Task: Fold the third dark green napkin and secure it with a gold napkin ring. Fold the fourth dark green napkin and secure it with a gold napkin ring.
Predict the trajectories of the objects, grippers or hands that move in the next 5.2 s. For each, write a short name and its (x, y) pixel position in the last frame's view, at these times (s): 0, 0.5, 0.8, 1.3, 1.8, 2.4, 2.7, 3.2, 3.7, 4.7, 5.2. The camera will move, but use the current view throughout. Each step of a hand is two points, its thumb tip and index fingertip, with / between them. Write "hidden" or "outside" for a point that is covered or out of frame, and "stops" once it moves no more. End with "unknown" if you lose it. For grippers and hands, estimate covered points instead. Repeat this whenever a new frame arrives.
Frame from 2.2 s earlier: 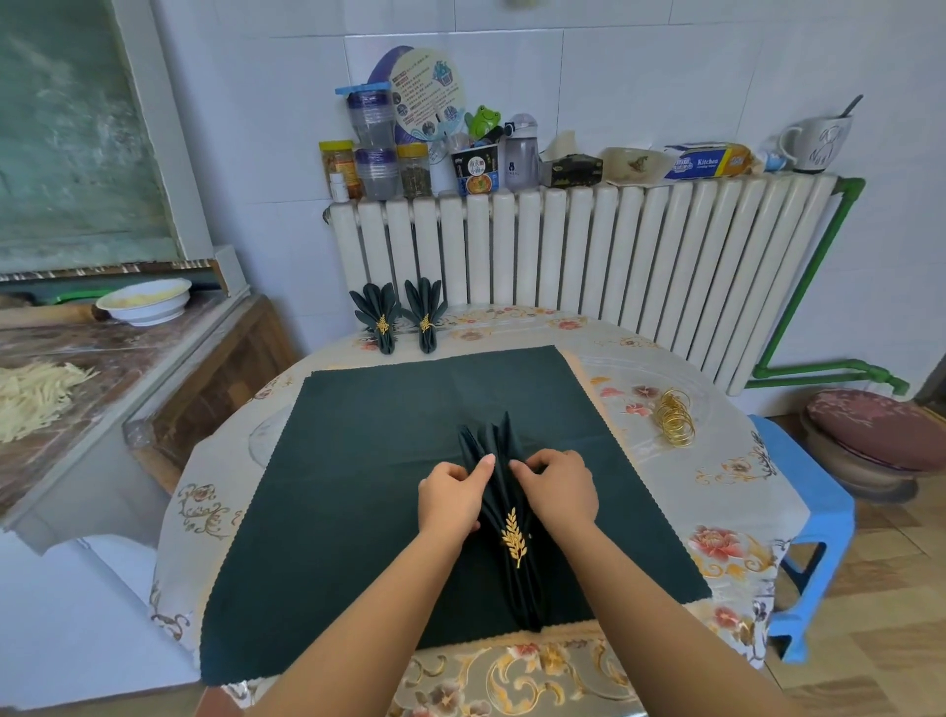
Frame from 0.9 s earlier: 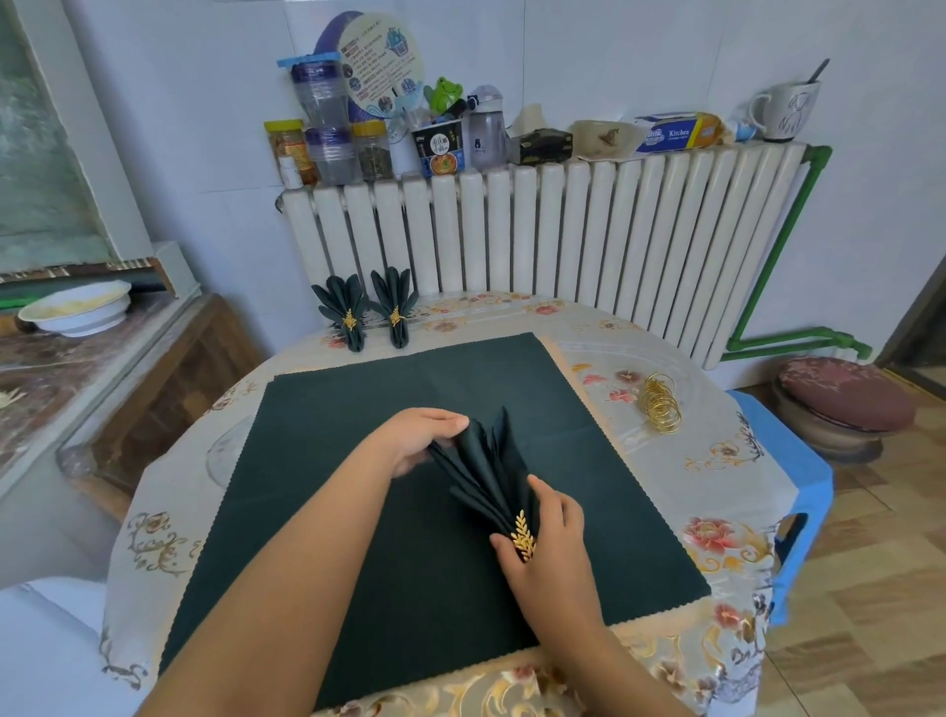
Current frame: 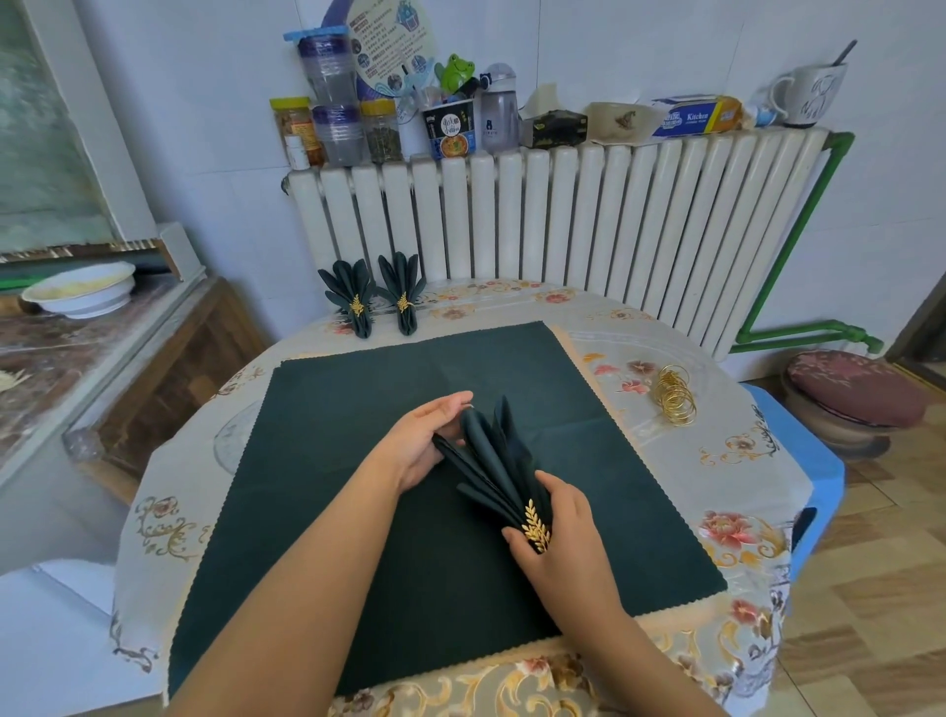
dark green fan-folded napkin with gold leaf ring: (522, 506) (519, 504) (524, 511) (506, 501) (485, 353) (460, 284) (448, 283) stops
left hand: (459, 401)/(475, 401) (468, 481)/(460, 496) (508, 520)/(510, 539) (505, 518)/(489, 513) (483, 367)/(480, 367) (459, 300)/(457, 300) (450, 293)/(445, 294) (446, 293)/(444, 300) (439, 297)/(445, 307) (440, 481)/(452, 468) (479, 657)/(474, 608)
right hand: (505, 519)/(537, 462) (533, 512)/(559, 487) (530, 553)/(537, 558) (500, 554)/(505, 518) (482, 387)/(487, 365) (459, 313)/(463, 296) (446, 305)/(450, 294) (448, 307)/(449, 305) (451, 309)/(465, 296) (489, 447)/(487, 429) (507, 649)/(494, 609)

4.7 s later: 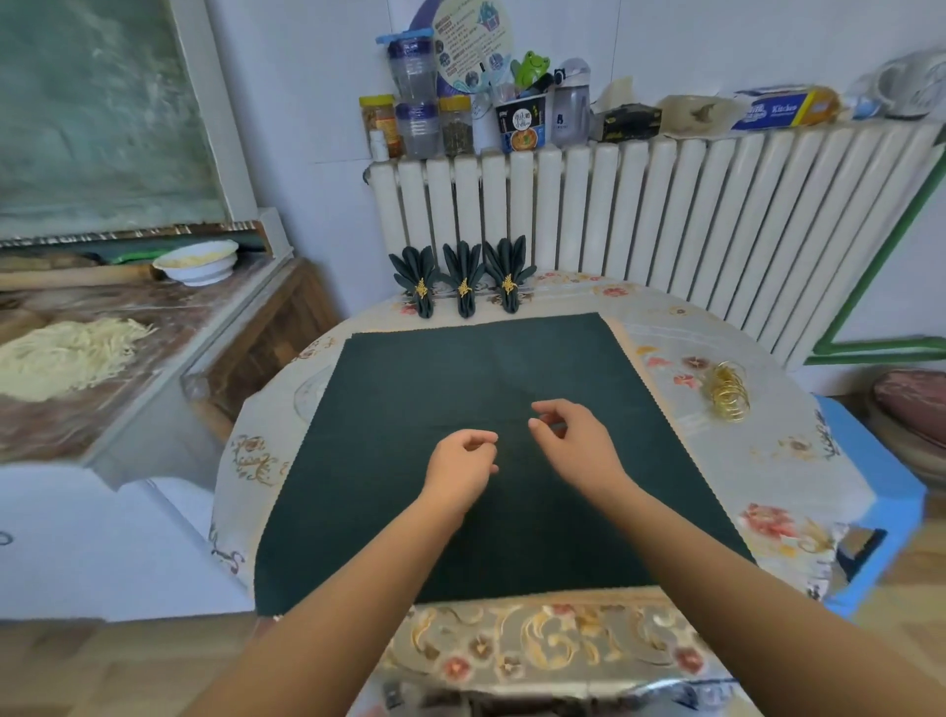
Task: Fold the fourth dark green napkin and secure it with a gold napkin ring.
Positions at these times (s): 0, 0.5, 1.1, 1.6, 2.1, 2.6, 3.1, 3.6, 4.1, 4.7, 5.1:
dark green cloth napkin: (489, 433) (489, 433) (489, 433) (492, 420) (502, 460) (494, 499) (493, 492) (507, 491) (502, 484) (508, 474) (502, 469)
left hand: (486, 445)/(498, 435) (509, 598)/(508, 558) (505, 571)/(509, 566) (491, 529)/(490, 541) (432, 532)/(426, 554) (400, 468)/(388, 476) (398, 404)/(393, 408) (439, 428)/(440, 415) (471, 438)/(444, 403) stops
right hand: (534, 418)/(534, 403) (535, 597)/(527, 561) (550, 575)/(553, 585) (528, 545)/(532, 532) (603, 514)/(618, 532) (566, 429)/(568, 434) (536, 390)/(541, 392) (534, 395)/(539, 398) (529, 387)/(537, 393) (569, 386)/(587, 382) (608, 379)/(625, 365)

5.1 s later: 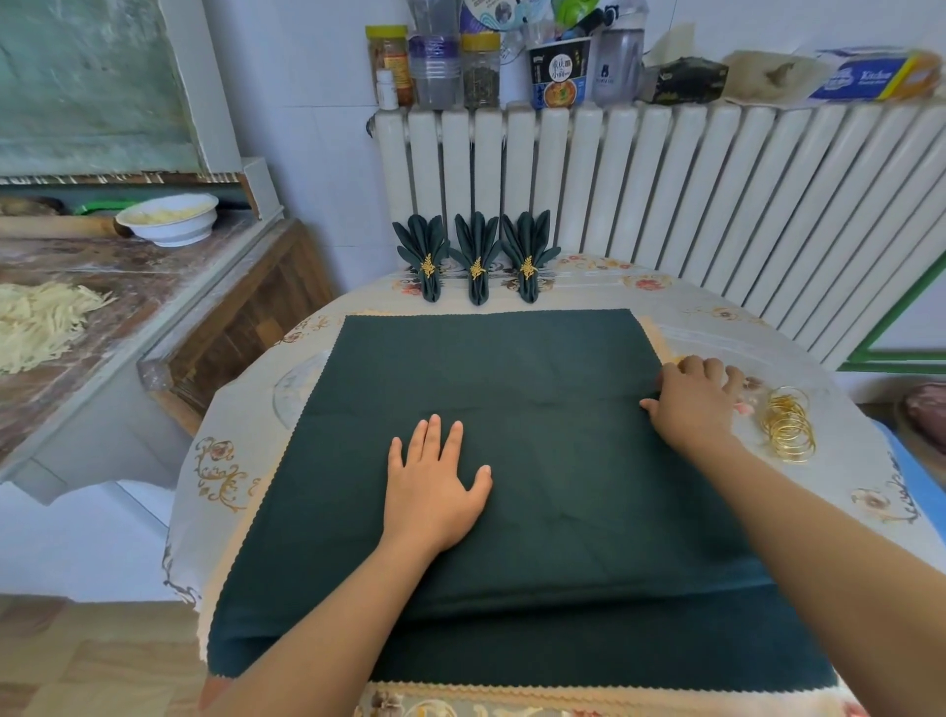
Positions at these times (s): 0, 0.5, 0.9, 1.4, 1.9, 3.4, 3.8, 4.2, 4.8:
dark green cloth napkin: (510, 488) (505, 484) (503, 496) (503, 496) (503, 496) (492, 499) (508, 509) (533, 526) (528, 513)
left hand: (483, 459)/(454, 413) (476, 461)/(465, 423) (493, 511)/(479, 458) (496, 513)/(478, 460) (497, 514)/(480, 461) (354, 419)/(348, 406) (415, 465)/(413, 460) (498, 521)/(500, 518) (443, 561)/(437, 498)
right hand: (643, 395)/(663, 379) (519, 492)/(524, 441) (517, 484)/(515, 451) (667, 513)/(675, 467) (522, 494)/(524, 453) (491, 521)/(513, 458) (499, 510)/(505, 459) (519, 503)/(497, 512) (503, 526)/(488, 516)

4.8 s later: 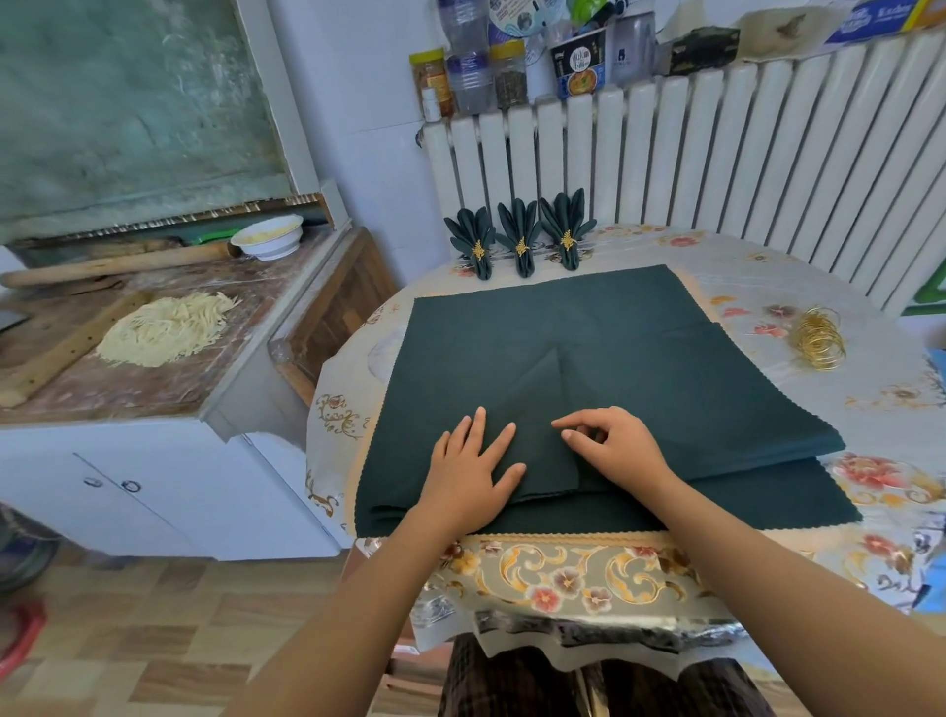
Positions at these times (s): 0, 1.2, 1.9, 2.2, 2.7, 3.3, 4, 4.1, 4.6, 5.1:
left hand: (519, 459)/(509, 417) (524, 454)/(511, 414) (527, 429)/(517, 392) (534, 395)/(520, 386) (543, 394)/(540, 366) (546, 395)/(541, 365) (545, 396)/(539, 366) (543, 396)/(539, 366) (554, 399)/(542, 367) (555, 398)/(543, 366)
right hand: (565, 429)/(552, 423) (543, 452)/(539, 426) (548, 467)/(546, 427) (556, 470)/(561, 433) (564, 476)/(564, 437) (640, 350)/(642, 330) (706, 337)/(721, 327) (701, 337)/(720, 335) (613, 441)/(617, 436) (598, 460)/(592, 449)

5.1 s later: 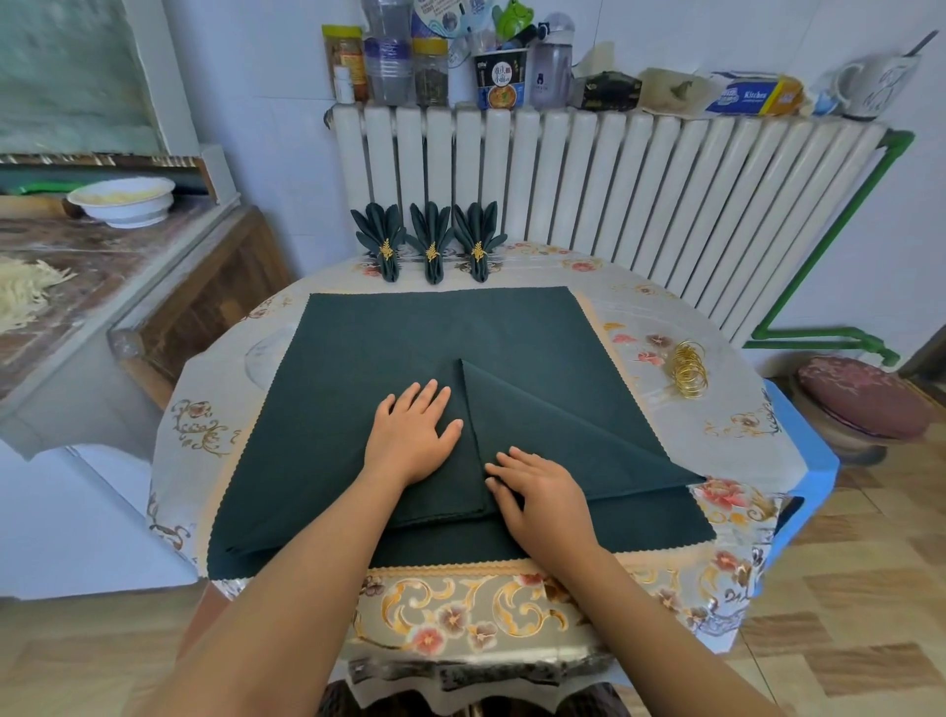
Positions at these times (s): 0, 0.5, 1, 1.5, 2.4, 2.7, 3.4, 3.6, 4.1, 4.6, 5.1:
dark green cloth napkin: (477, 451) (473, 451) (471, 451) (472, 450) (485, 434) (492, 434) (495, 434) (494, 434) (495, 444) (503, 443) (484, 439)
left hand: (455, 415)/(445, 380) (455, 415)/(445, 380) (454, 414)/(438, 392) (389, 526)/(415, 486) (400, 350)/(396, 356) (443, 355)/(439, 367) (449, 364)/(453, 360) (477, 414)/(482, 387) (491, 436)/(491, 403) (493, 435)/(493, 403) (490, 427)/(493, 404)
right hand: (493, 482)/(488, 470) (484, 493)/(482, 480) (464, 517)/(470, 504) (473, 496)/(479, 506) (477, 499)/(489, 509) (478, 500)/(493, 508) (477, 495)/(476, 505) (478, 496)/(475, 502) (589, 438)/(585, 417) (623, 447)/(625, 434) (554, 377)/(558, 374)

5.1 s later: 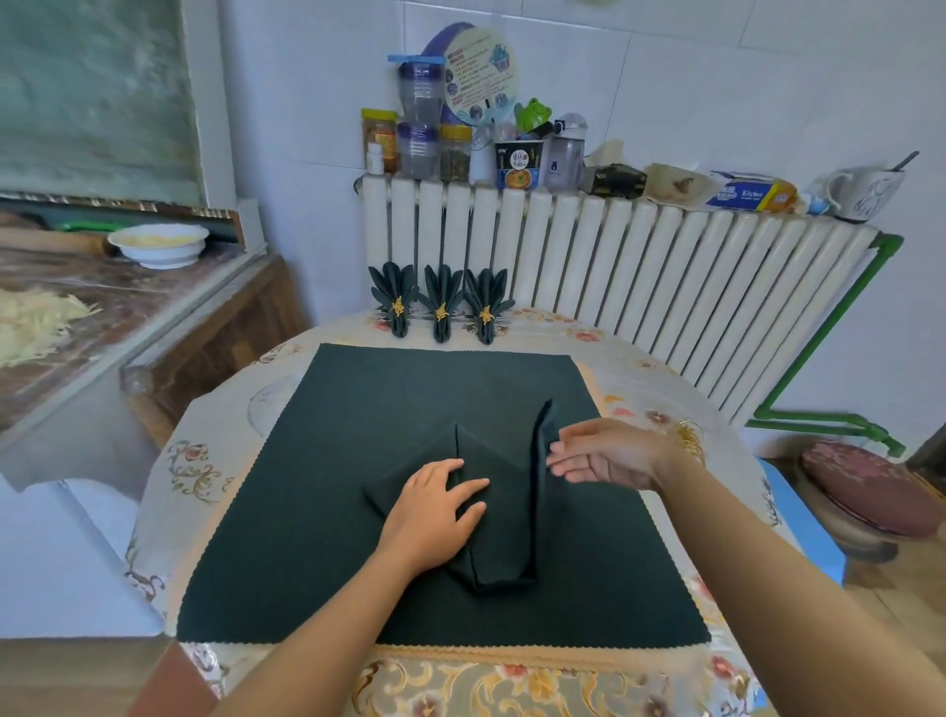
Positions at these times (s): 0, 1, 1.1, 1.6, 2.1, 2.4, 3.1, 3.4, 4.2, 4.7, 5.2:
dark green cloth napkin: (473, 506) (461, 499) (461, 499) (457, 496) (458, 496) (475, 523) (491, 529) stops
left hand: (480, 494)/(485, 470) (475, 495)/(476, 463) (474, 497)/(475, 465) (472, 497)/(472, 467) (465, 490)/(472, 474) (467, 511)/(471, 497) (474, 540)/(487, 495) (469, 528)/(484, 497) (486, 554)/(492, 502) (516, 622)/(499, 582) (513, 609)/(499, 579)
right hand: (547, 448)/(551, 446) (473, 430)/(476, 426) (471, 431)/(477, 425) (473, 532)/(472, 532) (473, 573)/(477, 596) (554, 572)/(551, 579) (541, 540)/(543, 501) (549, 543)/(544, 527) (558, 540)/(550, 540) (557, 555)/(550, 558) (549, 560)/(545, 563)

